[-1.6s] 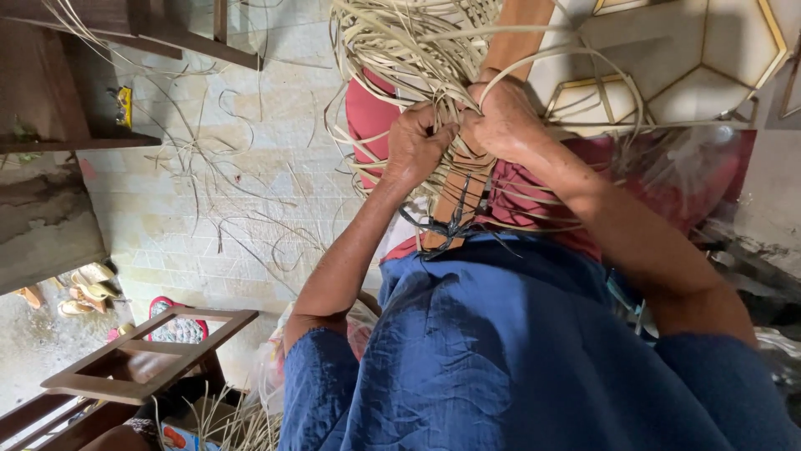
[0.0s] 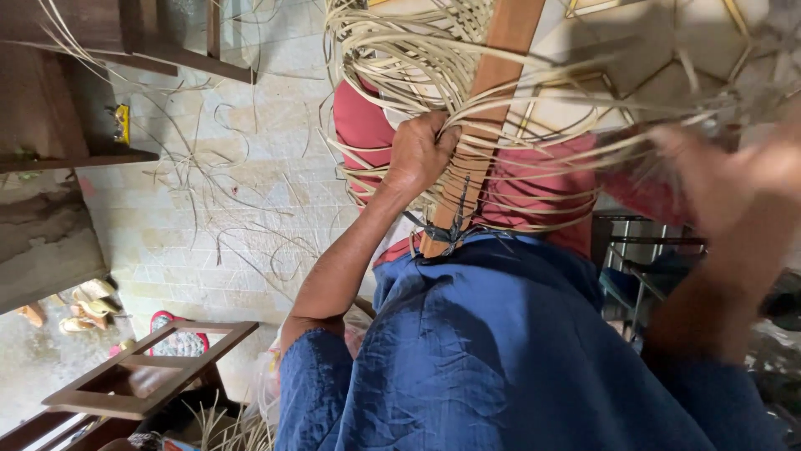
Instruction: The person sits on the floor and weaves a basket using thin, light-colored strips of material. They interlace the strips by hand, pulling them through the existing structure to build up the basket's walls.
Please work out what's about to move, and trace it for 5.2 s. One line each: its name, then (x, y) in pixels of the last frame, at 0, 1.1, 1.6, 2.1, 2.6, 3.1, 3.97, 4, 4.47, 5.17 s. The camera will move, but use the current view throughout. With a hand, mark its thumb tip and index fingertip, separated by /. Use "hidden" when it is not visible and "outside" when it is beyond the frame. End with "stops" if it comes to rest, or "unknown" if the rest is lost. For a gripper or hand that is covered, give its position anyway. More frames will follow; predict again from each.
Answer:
left hand: (457, 129)/(443, 142) (338, 35)/(339, 63) (454, 147)/(425, 133) (451, 139)/(425, 129) (448, 141)/(432, 123) (193, 200)/(198, 164) (426, 144)/(412, 142) (429, 144)/(410, 142) (422, 147)/(415, 154) (421, 145)/(417, 154)
right hand: (662, 129)/(799, 97) (488, 183)/(495, 176) (476, 158)/(487, 152) (456, 124)/(449, 124) (459, 128)/(455, 117) (453, 141)/(449, 133) (460, 120)/(445, 106) (460, 121)/(445, 105) (412, 122)/(416, 123) (416, 130)/(417, 120)

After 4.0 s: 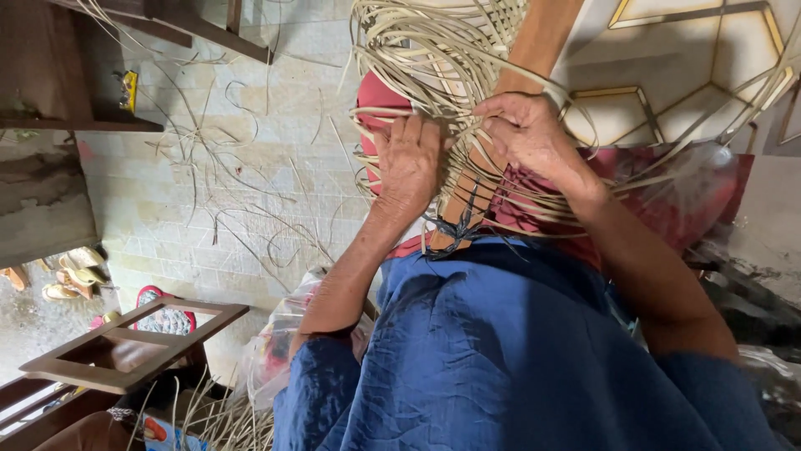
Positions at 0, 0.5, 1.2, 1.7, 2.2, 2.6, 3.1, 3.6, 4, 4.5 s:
left hand: (453, 143)/(434, 139) (445, 145)/(438, 152) (444, 143)/(440, 151) (439, 145)/(445, 150) (447, 149)/(436, 155) (451, 145)/(447, 149) (456, 150)/(439, 151) (451, 139)/(431, 155) (454, 135)/(430, 154) (456, 136)/(441, 153)
right hand: (489, 122)/(475, 105) (441, 118)/(444, 120) (444, 128)/(444, 118) (453, 142)/(463, 153) (445, 164)/(453, 167) (466, 159)/(475, 162) (468, 121)/(457, 119) (449, 119)/(456, 121) (463, 152)/(465, 147) (473, 153)/(487, 151)

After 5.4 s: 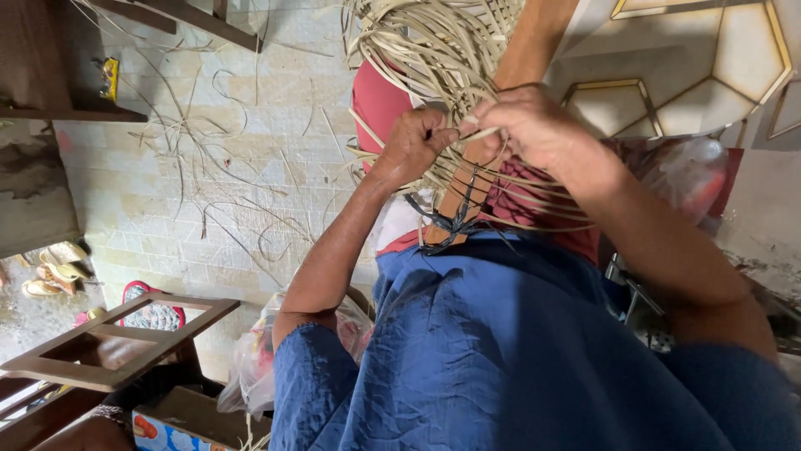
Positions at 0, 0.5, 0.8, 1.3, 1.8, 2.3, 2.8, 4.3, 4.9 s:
left hand: (460, 132)/(439, 144) (453, 133)/(435, 144) (460, 125)/(437, 143) (465, 129)/(438, 142) (465, 130)/(438, 138) (465, 128)/(453, 135) (472, 117)/(448, 135) (468, 119)/(465, 120) (475, 111)/(451, 122)
right hand: (479, 126)/(467, 124) (464, 106)/(468, 115) (470, 144)/(474, 146) (480, 144)/(497, 130) (485, 120)/(493, 124) (468, 104)/(487, 113) (472, 136)/(484, 128) (472, 100)/(486, 98) (540, 75)/(548, 92)

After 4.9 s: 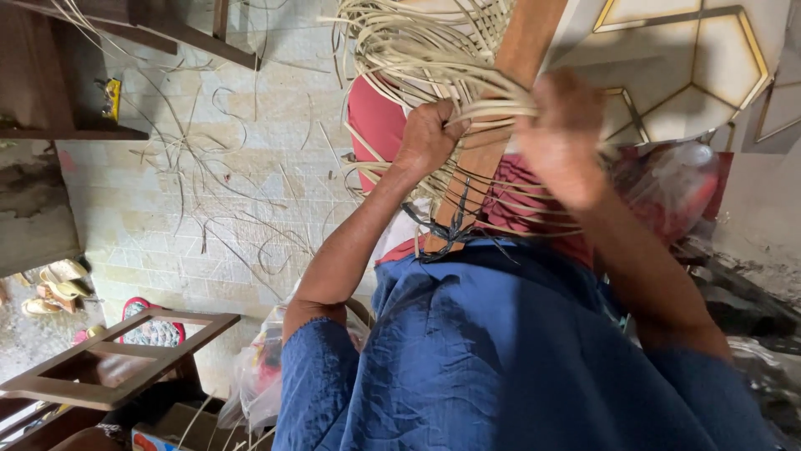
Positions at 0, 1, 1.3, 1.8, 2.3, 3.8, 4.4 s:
left hand: (469, 121)/(445, 132) (466, 113)/(456, 117) (386, 22)/(384, 31) (435, 110)/(440, 140) (468, 131)/(437, 137) (465, 157)/(467, 145) (470, 111)/(470, 104)
right hand: (528, 85)/(537, 101) (508, 181)/(520, 186) (526, 187)/(539, 203) (530, 142)/(527, 142) (477, 110)/(464, 109) (464, 124)/(472, 129) (467, 132)/(464, 122)

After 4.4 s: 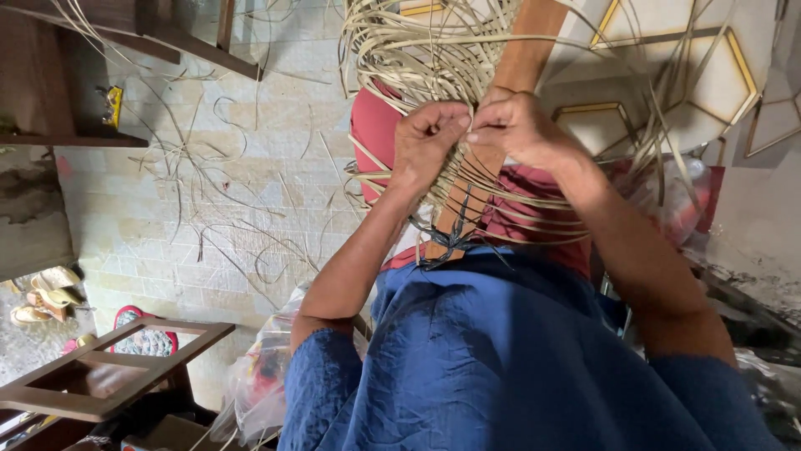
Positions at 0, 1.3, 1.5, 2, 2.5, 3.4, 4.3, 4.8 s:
woven piece of pale strips: (441, 69) (449, 86) (462, 82) (465, 83) (458, 91) (449, 90) stops
long wooden slat: (494, 128) (502, 133) (515, 132) (513, 139) (503, 140) stops
left hand: (473, 123)/(472, 116) (458, 145)/(438, 163) (465, 156)/(463, 158) (467, 158)/(448, 178) (447, 161)/(425, 168) (438, 160)/(445, 164) (453, 160)/(452, 158) (441, 158)/(434, 166)
right hand: (468, 143)/(465, 133) (498, 88)/(550, 56) (519, 90)/(558, 50) (516, 106)/(570, 75) (503, 102)/(568, 65) (457, 148)/(463, 155) (462, 175)/(460, 180) (462, 136)/(463, 144)

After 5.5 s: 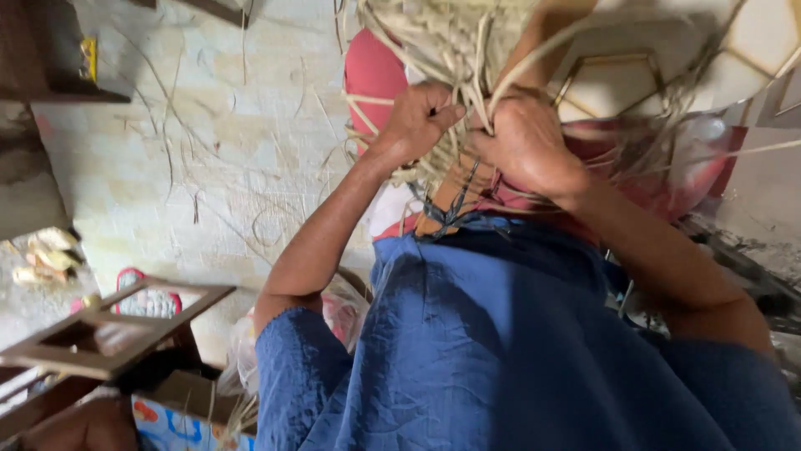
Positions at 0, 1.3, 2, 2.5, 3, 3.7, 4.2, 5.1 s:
woven piece of pale strips: (448, 48) (457, 32) (459, 25) (463, 23) (458, 23) (458, 23) (456, 23) (451, 22)
long wooden slat: (501, 106) (508, 98) stops
left hand: (461, 105)/(432, 119) (466, 104)/(441, 120) (475, 107)/(456, 121) (480, 111)/(450, 119) (475, 102)/(456, 118) (481, 101)/(465, 109) (482, 101)/(470, 104) (483, 92)/(477, 99)
right hand: (470, 129)/(484, 127) (484, 97)/(486, 103) (495, 120)/(500, 118) (499, 88)/(482, 75) (492, 97)/(492, 94) (518, 99)/(528, 115) (505, 122)/(511, 123) (499, 81)/(502, 58)

